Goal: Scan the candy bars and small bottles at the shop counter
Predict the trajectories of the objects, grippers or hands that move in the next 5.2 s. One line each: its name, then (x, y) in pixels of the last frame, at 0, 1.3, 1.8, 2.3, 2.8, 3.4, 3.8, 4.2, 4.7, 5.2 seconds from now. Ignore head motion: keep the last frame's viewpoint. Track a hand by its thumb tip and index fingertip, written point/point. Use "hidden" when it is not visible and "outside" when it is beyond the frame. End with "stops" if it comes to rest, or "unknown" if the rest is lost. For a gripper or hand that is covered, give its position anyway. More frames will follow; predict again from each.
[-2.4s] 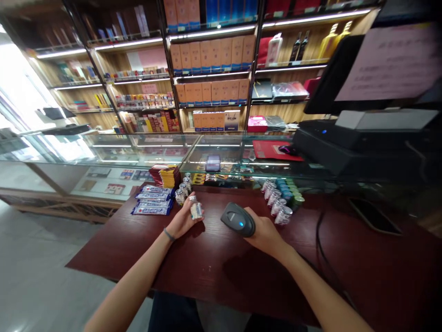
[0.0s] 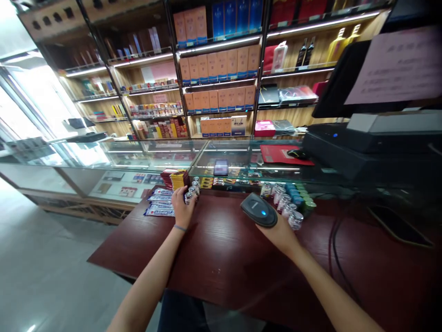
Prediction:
dark gray barcode scanner: (260, 210) (238, 236) (240, 230) (258, 212) (310, 195) (322, 192) (319, 194) (297, 197) (244, 221) (238, 228)
small silver-capped bottle: (188, 195) (210, 207) (204, 205) (214, 203) (256, 197) (269, 194) stops
left hand: (196, 196)/(188, 187) (207, 206)/(207, 194) (202, 202)/(201, 196) (216, 203)/(209, 191) (260, 200)/(256, 192) (271, 199)/(267, 193) (272, 205)/(263, 191) (228, 199)/(225, 191) (198, 197)/(188, 186) (199, 198)/(195, 190)
right hand: (255, 220)/(255, 207) (245, 243)/(242, 233) (249, 239)/(243, 226) (262, 221)/(262, 208) (302, 203)/(304, 191) (313, 202)/(315, 192) (310, 202)/(313, 191) (287, 207)/(288, 208) (248, 227)/(243, 220) (247, 235)/(238, 222)

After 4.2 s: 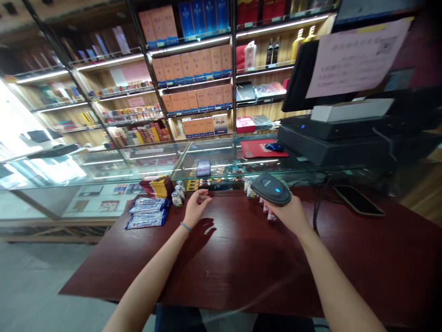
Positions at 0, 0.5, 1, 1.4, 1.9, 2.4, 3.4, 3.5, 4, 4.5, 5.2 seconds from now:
dark gray barcode scanner: (271, 189) (227, 219) (222, 227) (223, 233) (223, 232) (236, 214) (284, 184) (284, 184) (281, 186) (262, 194) (237, 215)
small silver-capped bottle: (177, 198) (176, 199) (179, 200) (190, 206) (189, 207) (190, 202) (253, 194) stops
left hand: (211, 199)/(207, 192) (181, 202)/(170, 192) (183, 203)/(178, 195) (185, 203)/(185, 197) (185, 202)/(184, 195) (186, 204)/(182, 191) (255, 200)/(251, 193) (255, 200)/(251, 193) (238, 197)/(231, 186) (188, 197)/(174, 186) (184, 194)/(178, 185)
right hand: (264, 200)/(265, 200) (231, 225)/(226, 218) (232, 232)/(222, 221) (232, 240)/(222, 224) (232, 239)/(223, 228) (242, 221)/(238, 212) (279, 194)/(284, 179) (279, 194)/(283, 179) (276, 195)/(280, 183) (254, 203)/(258, 195) (237, 223)/(236, 211)

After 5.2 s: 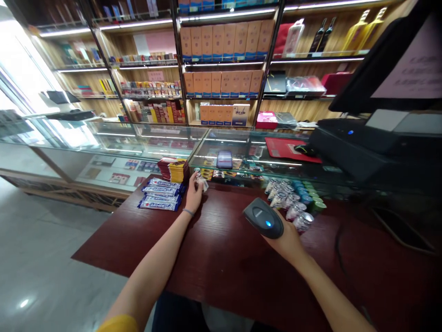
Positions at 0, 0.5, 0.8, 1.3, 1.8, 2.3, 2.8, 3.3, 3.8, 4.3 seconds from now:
dark gray barcode scanner: (264, 219) (248, 228) (250, 228) (262, 217) (319, 205) (361, 231) (357, 235) (303, 223) (267, 219) (265, 225)
small silver-capped bottle: (202, 182) (216, 194) (216, 194) (214, 189) (246, 199) (280, 206) (282, 207) hidden hidden hidden
small silver-capped bottle: (197, 174) (197, 174) (197, 174) (197, 174) (197, 174) (197, 174) (197, 174) (197, 174) (197, 175) (209, 181)
left hand: (203, 183)/(197, 173) (214, 191)/(214, 178) (213, 191)/(213, 179) (213, 190)/(210, 177) (252, 204)/(246, 189) (283, 215)/(285, 202) (285, 217)/(286, 201) (222, 188)/(215, 177) (207, 184)/(199, 169) (209, 180)/(206, 172)
right hand: (262, 227)/(262, 214) (259, 238)/(252, 222) (261, 237)/(255, 223) (269, 228)/(267, 213) (310, 215)/(314, 201) (351, 241)/(358, 227) (347, 243)/(355, 229) (298, 230)/(303, 217) (264, 226)/(266, 213) (264, 234)/(264, 220)

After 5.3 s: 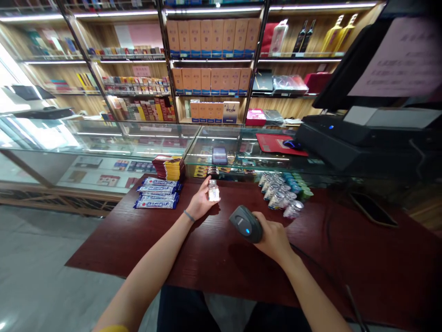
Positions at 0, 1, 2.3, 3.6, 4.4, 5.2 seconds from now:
dark gray barcode scanner: (247, 225) (288, 225) (327, 234) (240, 203) (251, 206) (239, 212)
small silver-capped bottle: (213, 191) (257, 200) (284, 209) hidden hidden hidden
yellow and red candy bar: (168, 160) (168, 160) (168, 160) (167, 160) (183, 164) (204, 185)
left hand: (213, 189)/(210, 176) (261, 204)/(252, 192) (284, 217)/(275, 197) (166, 172)/(164, 161) (183, 171)/(182, 169) (205, 188)/(203, 183)
right hand: (255, 232)/(251, 217) (292, 235)/(294, 220) (329, 244)/(332, 231) (242, 211)/(242, 201) (249, 213)/(251, 200) (242, 220)/(242, 213)

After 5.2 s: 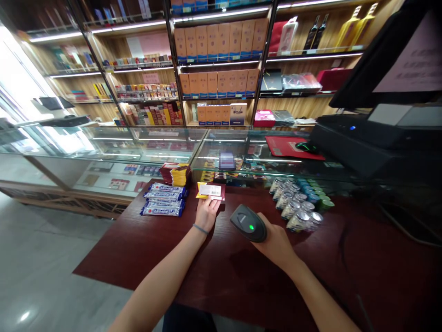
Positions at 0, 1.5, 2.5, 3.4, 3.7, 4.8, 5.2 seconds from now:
dark gray barcode scanner: (249, 223) (331, 203) (265, 209) (251, 216) (254, 216) (249, 216) (284, 202)
yellow and red candy bar: (211, 192) (261, 190) stops
yellow and red candy bar: (175, 167) (175, 167) (177, 168) (179, 169) (203, 182) (210, 191) (235, 192)
left hand: (212, 195)/(209, 190) (257, 197)/(261, 196) (186, 179)/(191, 170) (177, 175)/(179, 168) (198, 186)/(195, 185) (210, 196)/(205, 193) (231, 192)/(231, 188)
right hand: (252, 233)/(253, 225) (311, 208)/(314, 206) (258, 218)/(262, 204) (246, 227)/(250, 217) (252, 226)/(257, 214) (251, 229)/(254, 218) (277, 212)/(283, 200)

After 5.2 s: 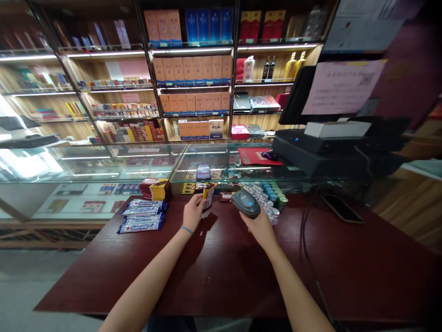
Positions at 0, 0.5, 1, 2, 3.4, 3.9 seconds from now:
dark gray barcode scanner: (246, 203) (266, 198) (263, 198) (226, 212) (220, 221) (220, 222)
yellow and red candy bar: (207, 199) (233, 196) (233, 194) (226, 196) stops
yellow and red candy bar: (155, 183) (155, 183) (155, 183) (157, 184) (189, 201) (189, 201)
left hand: (206, 200)/(205, 196) (231, 204)/(234, 203) (234, 202)/(239, 199) (159, 193)/(162, 181) (186, 206)/(183, 203) (185, 205)/(182, 202)
right hand: (241, 212)/(246, 201) (256, 204)/(262, 203) (254, 204)/(260, 200) (219, 220)/(224, 212) (221, 231)/(223, 216) (222, 233)/(223, 222)

